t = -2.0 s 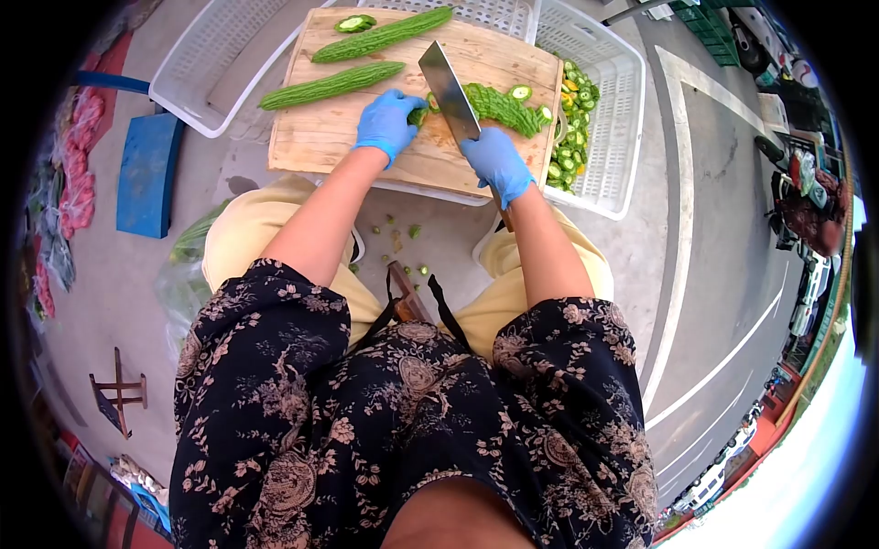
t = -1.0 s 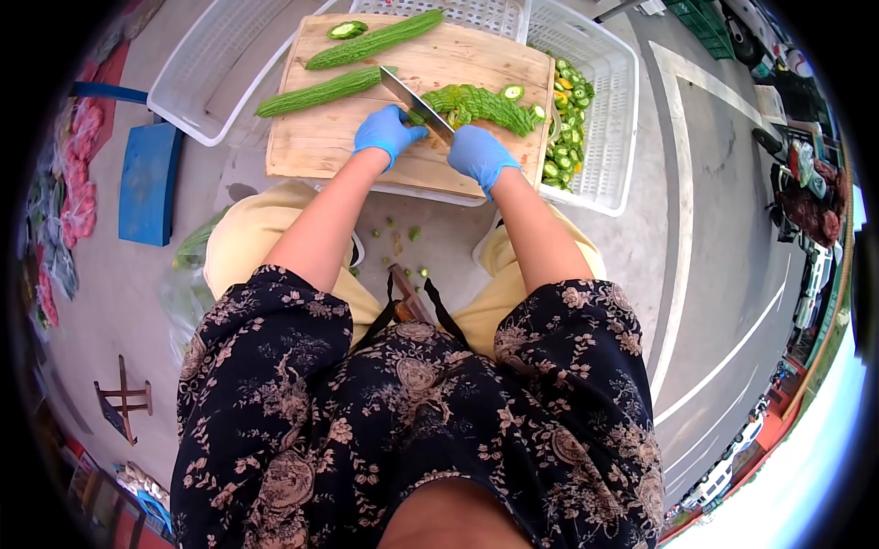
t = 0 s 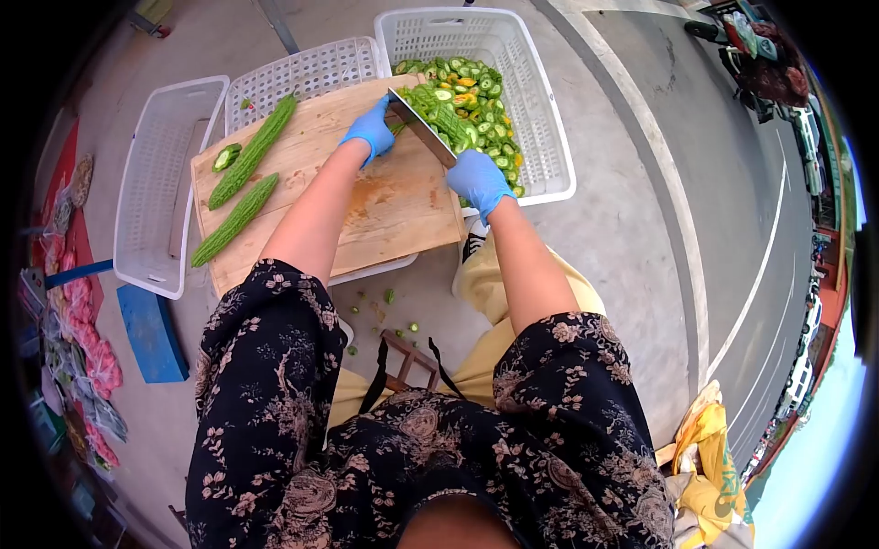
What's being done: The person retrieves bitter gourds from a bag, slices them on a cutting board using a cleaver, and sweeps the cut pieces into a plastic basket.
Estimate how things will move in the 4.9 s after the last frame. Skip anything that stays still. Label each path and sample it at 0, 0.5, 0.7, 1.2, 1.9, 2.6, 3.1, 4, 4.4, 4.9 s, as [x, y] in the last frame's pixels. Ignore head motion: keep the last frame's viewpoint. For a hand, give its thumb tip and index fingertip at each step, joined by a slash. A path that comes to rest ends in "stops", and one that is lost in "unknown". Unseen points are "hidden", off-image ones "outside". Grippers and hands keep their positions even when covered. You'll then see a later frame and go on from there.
steel cleaver with wooden handle: [424, 130] [445, 92] [364, 126] [389, 148] [369, 161] [332, 188] [322, 222] [322, 201] [362, 262] [376, 165]
green bitter gourd: [236, 220] [236, 220] [236, 217] [323, 195] [315, 203] [268, 259] [276, 271] [235, 266] [230, 236] [310, 212]
left hand: [384, 138]/[390, 97] [335, 167]/[337, 145] [241, 227]/[227, 208] [316, 203]/[310, 180] [324, 207]/[324, 182] [259, 254]/[268, 253] [267, 266]/[277, 264] [237, 260]/[223, 262] [235, 238]/[206, 232] [314, 225]/[310, 198]
right hand: [455, 173]/[458, 173] [445, 132]/[448, 141] [381, 176]/[391, 187] [413, 191]/[419, 198] [402, 192]/[418, 194] [358, 222]/[372, 230] [359, 252]/[371, 256] [369, 225]/[375, 225] [408, 253]/[414, 246] [399, 204]/[409, 213]

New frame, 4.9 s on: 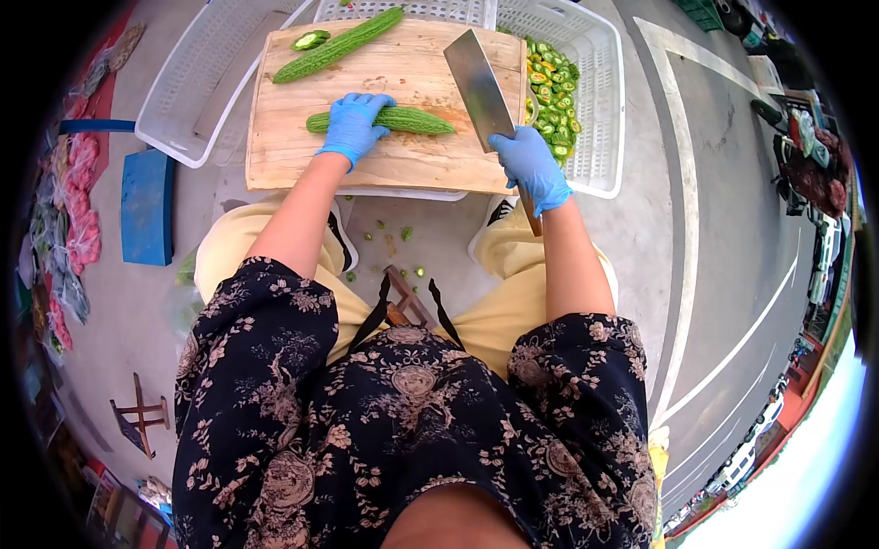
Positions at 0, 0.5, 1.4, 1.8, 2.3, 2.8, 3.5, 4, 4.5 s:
steel cleaver with wooden handle: [482, 96] [460, 105] [451, 102] [428, 96] [439, 98] [421, 89] [424, 98] [435, 88] [453, 92]
green bitter gourd: [382, 119] [385, 120] [382, 123] [379, 126] [378, 125] [375, 126] [379, 125] [403, 118] [399, 120]
left hand: [384, 131]/[392, 104] [390, 130]/[396, 104] [400, 128]/[394, 106] [399, 129]/[395, 107] [401, 130]/[395, 109] [399, 134]/[396, 112] [380, 132]/[379, 111] [408, 130]/[405, 108] [395, 119]/[384, 108]
right hand: [492, 138]/[493, 151] [486, 147]/[486, 155] [471, 144]/[476, 154] [452, 141]/[459, 147] [462, 144]/[469, 152] [439, 135]/[445, 144] [455, 146]/[459, 156] [459, 133]/[463, 137] [478, 135]/[488, 146]

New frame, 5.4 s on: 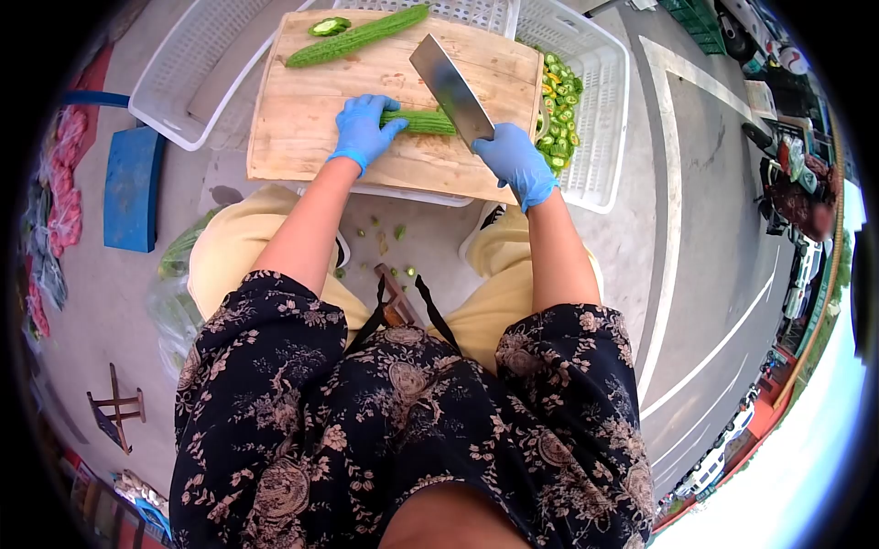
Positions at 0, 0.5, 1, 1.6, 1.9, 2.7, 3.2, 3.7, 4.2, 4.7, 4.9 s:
steel cleaver with wooden handle: [455, 95] [430, 88] [440, 97] [427, 92] [424, 89] [410, 96] [421, 93] [398, 92] [412, 97] stops
green bitter gourd: [402, 121] [398, 121] [396, 121] [393, 119] [391, 121] [391, 124] [385, 122] [384, 123] [383, 121] stops
left hand: [403, 121]/[392, 106] [402, 122]/[391, 108] [403, 119]/[392, 106] [399, 119]/[389, 104] [396, 123]/[389, 106] [396, 126]/[390, 109] [389, 128]/[383, 110] [387, 128]/[383, 113] [383, 123]/[381, 110] [372, 120]/[373, 111] [370, 120]/[366, 110]
right hand: [477, 141]/[485, 153] [453, 136]/[454, 139] [465, 146]/[473, 153] [450, 142]/[450, 146] [445, 137]/[448, 145] [441, 144]/[444, 147] [452, 141]/[455, 149] [428, 134]/[433, 138] [447, 143]/[452, 149] [435, 137]/[441, 146] [437, 140]/[447, 148]

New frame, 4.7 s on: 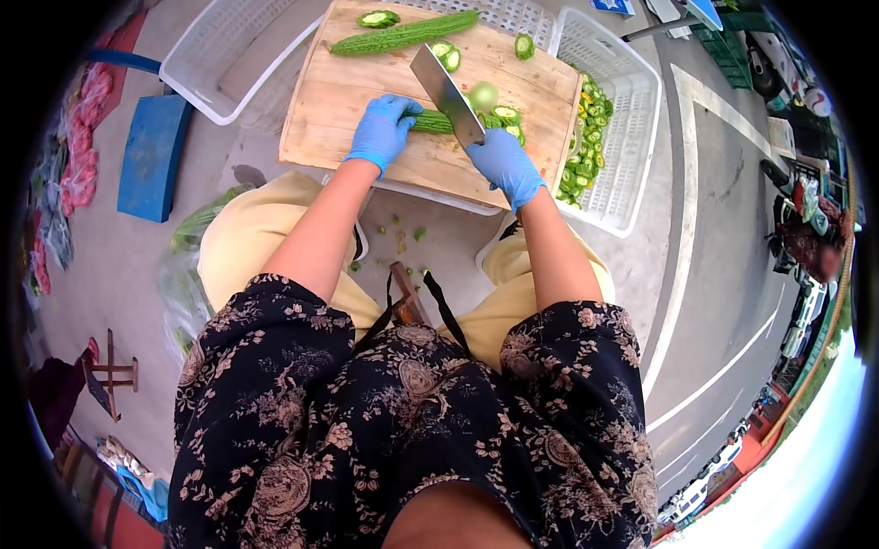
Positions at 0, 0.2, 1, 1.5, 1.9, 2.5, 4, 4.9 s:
steel cleaver with wooden handle: [450, 99] [456, 97] [442, 101] [427, 95] [432, 101] [430, 96] [394, 105] [506, 103]
green bitter gourd: [419, 121] [419, 119] [411, 120] [409, 119] [412, 119] [411, 118] [401, 116] hidden
batch of round bitter gourd slices: [497, 115] [497, 115] [497, 115] [497, 115] [497, 115] [497, 115] [497, 115] [524, 109]
left hand: [413, 120]/[416, 111] [411, 119]/[408, 108] [404, 120]/[398, 110] [405, 121]/[398, 111] [404, 121]/[401, 113] [402, 120]/[400, 114] [399, 126]/[393, 119] [474, 82]/[478, 54]
right hand: [474, 145]/[478, 155] [478, 149]/[485, 158] [471, 153]/[474, 160] [455, 142]/[457, 148] [465, 153]/[466, 155] [459, 146]/[458, 150] [432, 153]/[434, 154] [511, 151]/[504, 157]

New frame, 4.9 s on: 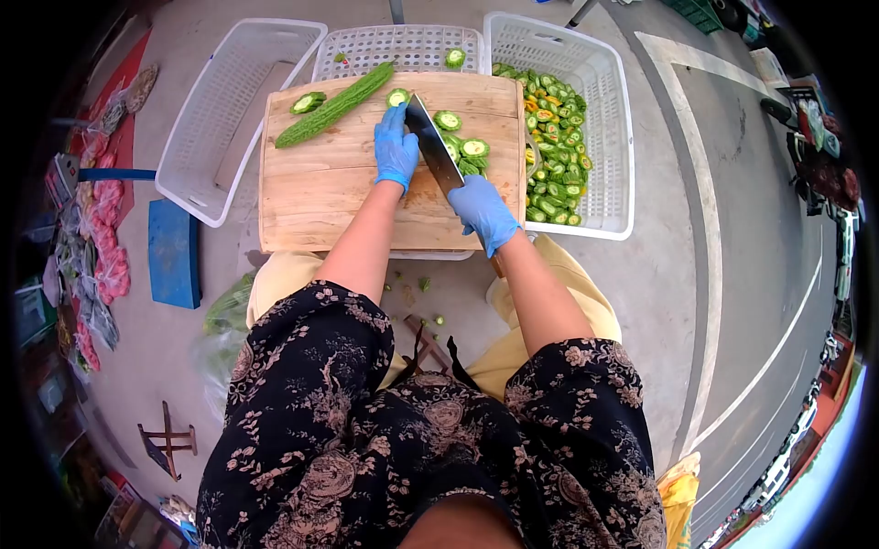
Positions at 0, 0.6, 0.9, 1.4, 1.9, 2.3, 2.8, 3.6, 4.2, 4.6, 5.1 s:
steel cleaver with wooden handle: [437, 145] [427, 142] [395, 204] [393, 239] [402, 227] [451, 222] [423, 268] [433, 179] [414, 158] [409, 157] [399, 150]
long green bitter gourd: [336, 106] [322, 142] [303, 232] [299, 237] [285, 201] [297, 205] [297, 205] [310, 193] [347, 185] stops
left hand: [409, 133]/[403, 105] [321, 166]/[314, 134] [295, 255]/[307, 215] [295, 254]/[309, 216] [289, 220]/[283, 183] [392, 195]/[393, 168] [338, 178]/[397, 183] [324, 210]/[315, 175] [355, 193]/[361, 167] [357, 193]/[352, 172] [355, 193]/[350, 172]
right hand: [454, 194]/[454, 200] [443, 194]/[443, 197] [420, 249]/[427, 251] [418, 285]/[426, 285] [418, 273]/[427, 273] [447, 272]/[450, 275] [436, 315]/[442, 319] [469, 218]/[474, 217] [444, 200]/[451, 206] [437, 198]/[444, 205] [423, 193]/[433, 197]

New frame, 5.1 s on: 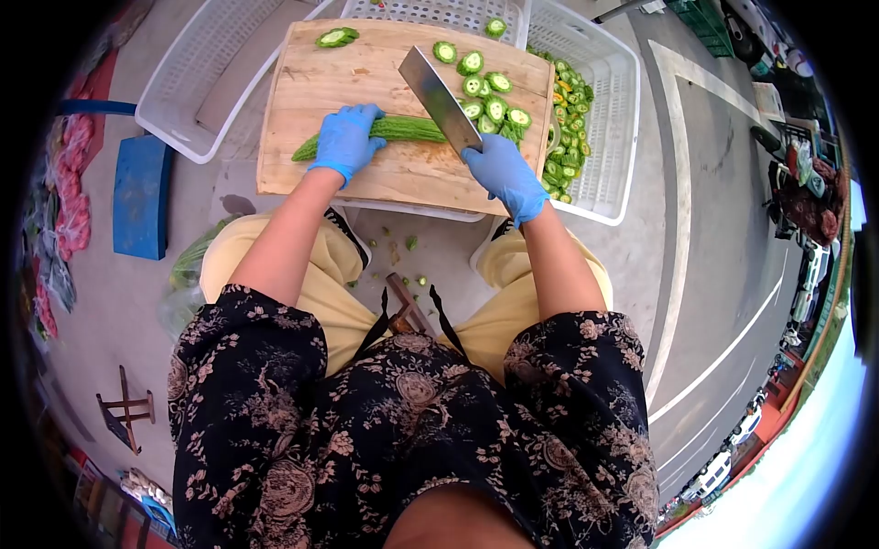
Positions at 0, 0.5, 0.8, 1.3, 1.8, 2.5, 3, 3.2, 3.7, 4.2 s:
steel cleaver with wooden handle: [444, 103] [417, 104] [431, 98] [409, 102] [453, 96] [425, 97] [435, 104] [429, 98] [434, 98] [411, 100]
long green bitter gourd: [368, 130] [368, 131] [364, 131] [361, 132] [391, 126] [387, 128] stops
right hand: [464, 151]/[468, 157] [450, 150]/[453, 152] [456, 146]/[456, 158] [436, 150]/[440, 153] [473, 145]/[474, 154] [452, 144]/[454, 149] [466, 150]/[468, 161] [450, 145]/[456, 155] [460, 146]/[462, 154] [441, 149]/[444, 151]

